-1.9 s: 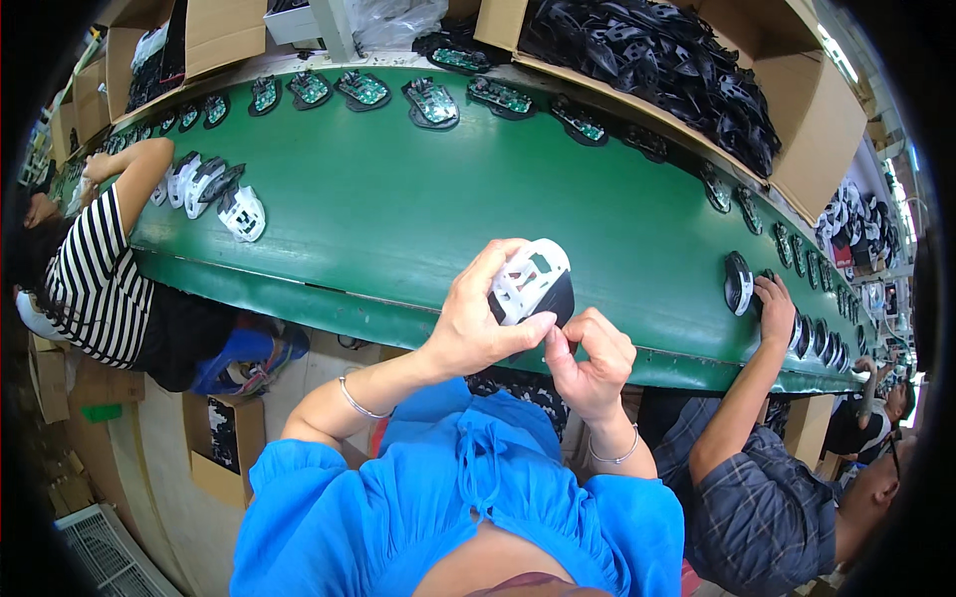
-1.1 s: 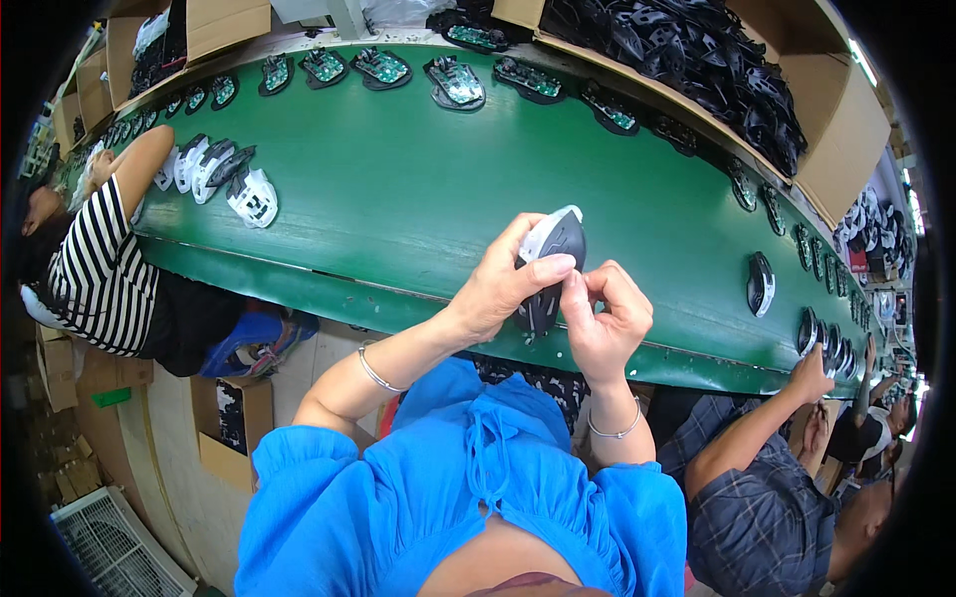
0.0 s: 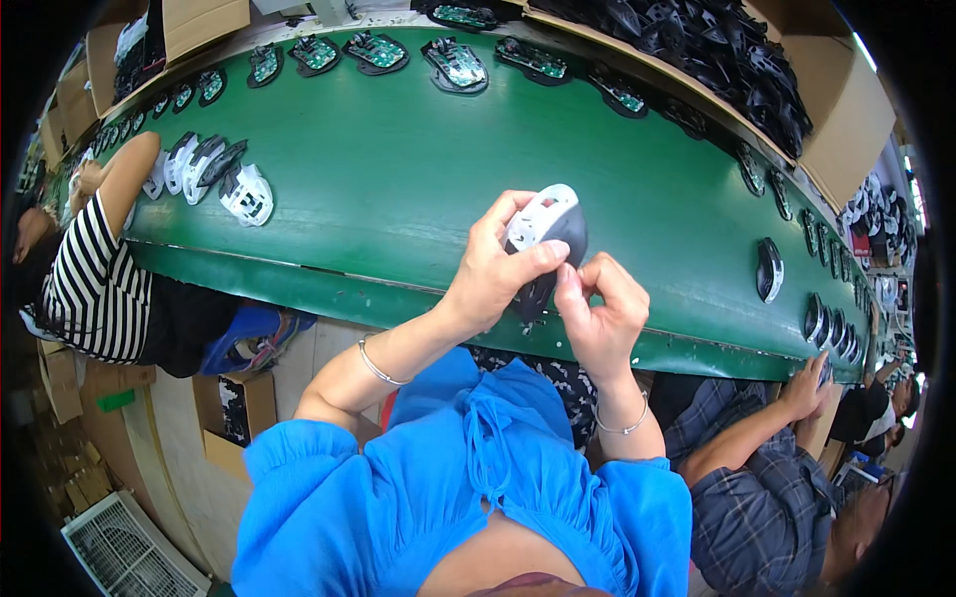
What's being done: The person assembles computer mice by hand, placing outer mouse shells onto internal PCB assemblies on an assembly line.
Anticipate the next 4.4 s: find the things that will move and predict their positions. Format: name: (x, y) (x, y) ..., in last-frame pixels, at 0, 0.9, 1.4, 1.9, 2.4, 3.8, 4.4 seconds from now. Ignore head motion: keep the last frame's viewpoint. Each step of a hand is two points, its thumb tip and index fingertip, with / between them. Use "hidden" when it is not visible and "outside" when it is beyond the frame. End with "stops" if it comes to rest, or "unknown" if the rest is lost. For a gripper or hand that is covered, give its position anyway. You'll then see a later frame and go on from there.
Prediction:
white and black mouse shell: (544, 243) (518, 231) (528, 234) (534, 232) (501, 244) (426, 270) (455, 256)
left hand: (561, 251)/(555, 208) (534, 217)/(532, 189) (548, 221)/(539, 196) (548, 282)/(534, 210) (535, 289)/(518, 209) (485, 316)/(468, 217) (479, 318)/(485, 225)
right hand: (560, 268)/(578, 290) (518, 267)/(525, 252) (521, 275)/(527, 254) (556, 266)/(557, 247) (546, 295)/(561, 289) (494, 293)/(511, 272) (497, 303)/(504, 279)

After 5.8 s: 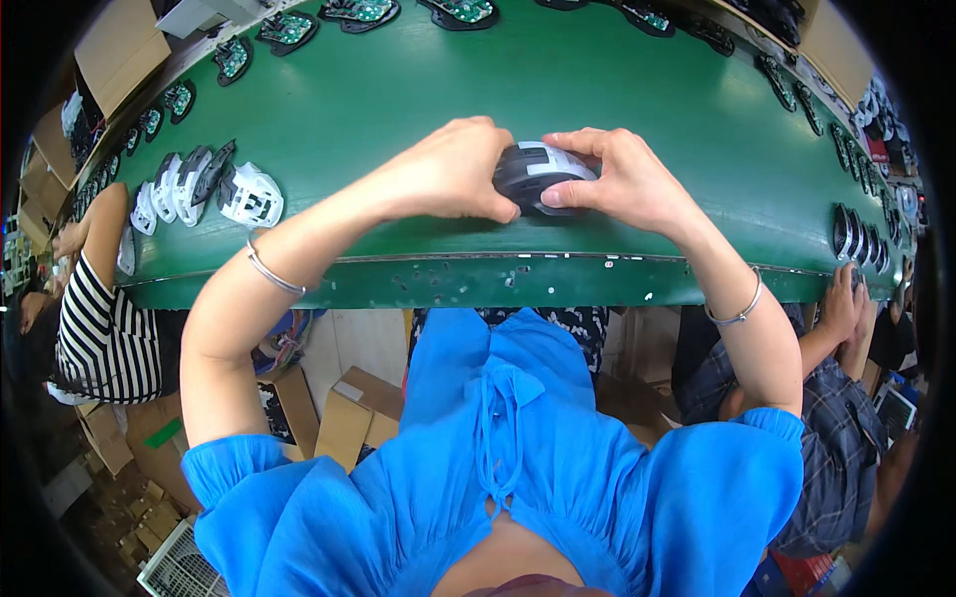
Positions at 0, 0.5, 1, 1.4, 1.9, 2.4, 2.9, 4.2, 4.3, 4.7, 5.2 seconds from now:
white and black mouse shell: (542, 176) (547, 174) (739, 144) (829, 225) stops
white and black mouse shell: (249, 196) (249, 196) (249, 196) (249, 196) (249, 196) (320, 183) (402, 136) (466, 182) (467, 173) (441, 194) (464, 201)
black mouse side panel: (214, 170) (214, 170) (214, 170) (278, 149) (277, 121) (499, 136) (531, 122) (554, 175) (556, 168) (558, 159) (521, 195)
left hand: (507, 220)/(503, 155) (516, 210)/(517, 164) (322, 258)/(314, 217) (225, 207)/(213, 169) (195, 204)/(198, 191) (266, 210)/(238, 224) (408, 142)/(371, 98) (461, 242)/(449, 168) (458, 228)/(445, 158) (422, 229)/(395, 175) (347, 229)/(389, 189)
right hand: (551, 203)/(551, 146) (557, 191)/(557, 146) (737, 169)/(767, 147) (511, 148)/(500, 101) (260, 158)/(262, 140) (465, 170)/(447, 152) (557, 129)/(558, 114) (591, 185)/(611, 195) (574, 194)/(600, 209) (546, 175)/(554, 179) (447, 266)/(461, 264)

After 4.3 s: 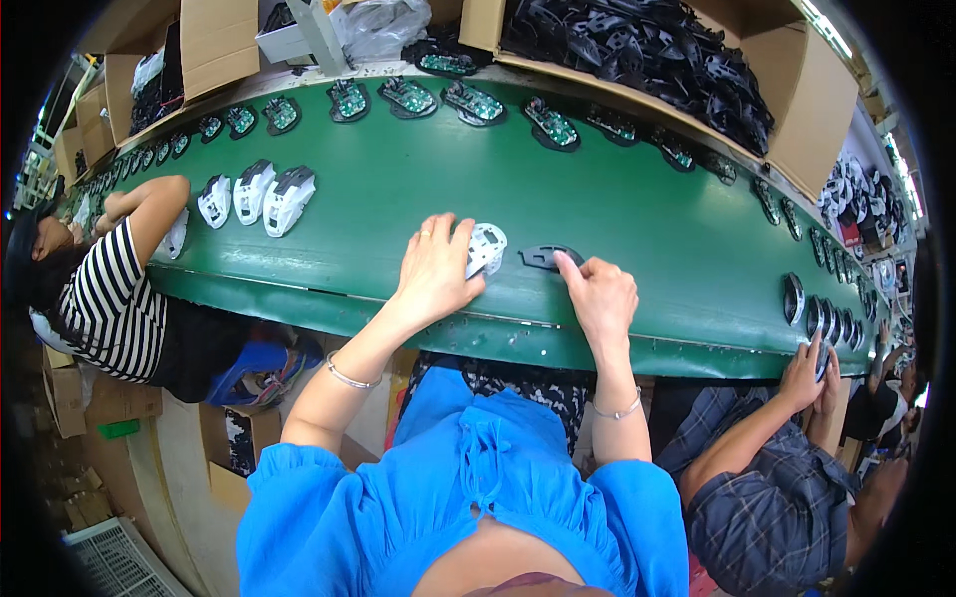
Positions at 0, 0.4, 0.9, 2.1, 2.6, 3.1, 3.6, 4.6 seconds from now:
white and black mouse shell: (476, 249) (443, 260) (450, 271) (467, 278) (471, 263) (471, 277) (504, 261) (515, 255)
black mouse side panel: (550, 258) (539, 250) (470, 283) (464, 298) (461, 297) (459, 297) (508, 271) (509, 272)
left hand: (471, 278)/(472, 222) (453, 263)/(438, 222) (411, 240)/(436, 228) (468, 310)/(452, 233) (469, 290)/(466, 236) (462, 293)/(465, 234) (486, 285)/(480, 233) (456, 228)/(462, 201)
right hand: (563, 263)/(582, 278) (545, 243)/(550, 249) (476, 277)/(485, 279) (472, 292)/(478, 275) (477, 275)/(483, 263) (465, 278)/(472, 272) (531, 238)/(541, 222) (527, 279)/(536, 235)

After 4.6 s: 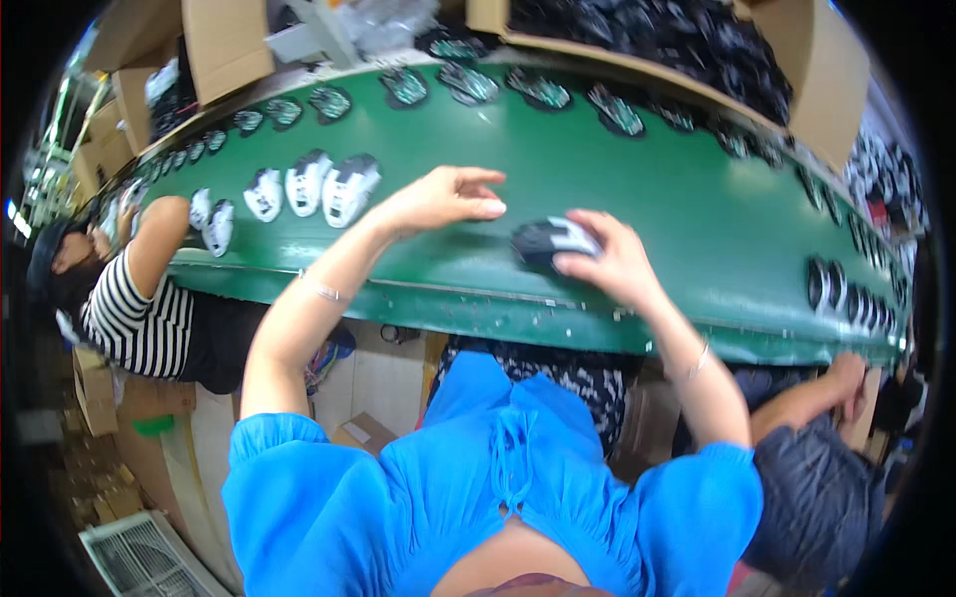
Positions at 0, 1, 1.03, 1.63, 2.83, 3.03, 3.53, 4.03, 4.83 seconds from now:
white and black mouse shell: (554, 242) (819, 313) (819, 313) (819, 313) (819, 313) (819, 313) (819, 313) hidden hidden
white and black mouse shell: (351, 190) (406, 179) (405, 182) (406, 185) (423, 189) (426, 193) (434, 196) (448, 192) (448, 203)
white and black mouse shell: (308, 182) (379, 155) (378, 156) (373, 161) (386, 157) (388, 161) (392, 160) (403, 154) (392, 160)
white and black mouse shell: (264, 194) (309, 172) (308, 174) (319, 167) stops
handful of black side panels: hidden hidden hidden hidden hidden outside outside outside (226, 162)
left hand: (495, 212)/(500, 185) (413, 190)/(386, 148) (416, 189)/(388, 147) (414, 193)/(391, 148) (424, 208)/(403, 159) (426, 213)/(405, 164) (430, 218)/(412, 165) (440, 219)/(427, 168) (437, 228)/(428, 163)
right hand: (568, 265)/(577, 220) (604, 31)/(647, 15) (597, 29)/(636, 7) (713, 59)/(767, 69) (663, 1)/outside (659, 17)/(713, 17) (618, 17)/(636, 1) outside (266, 129)/(283, 86)

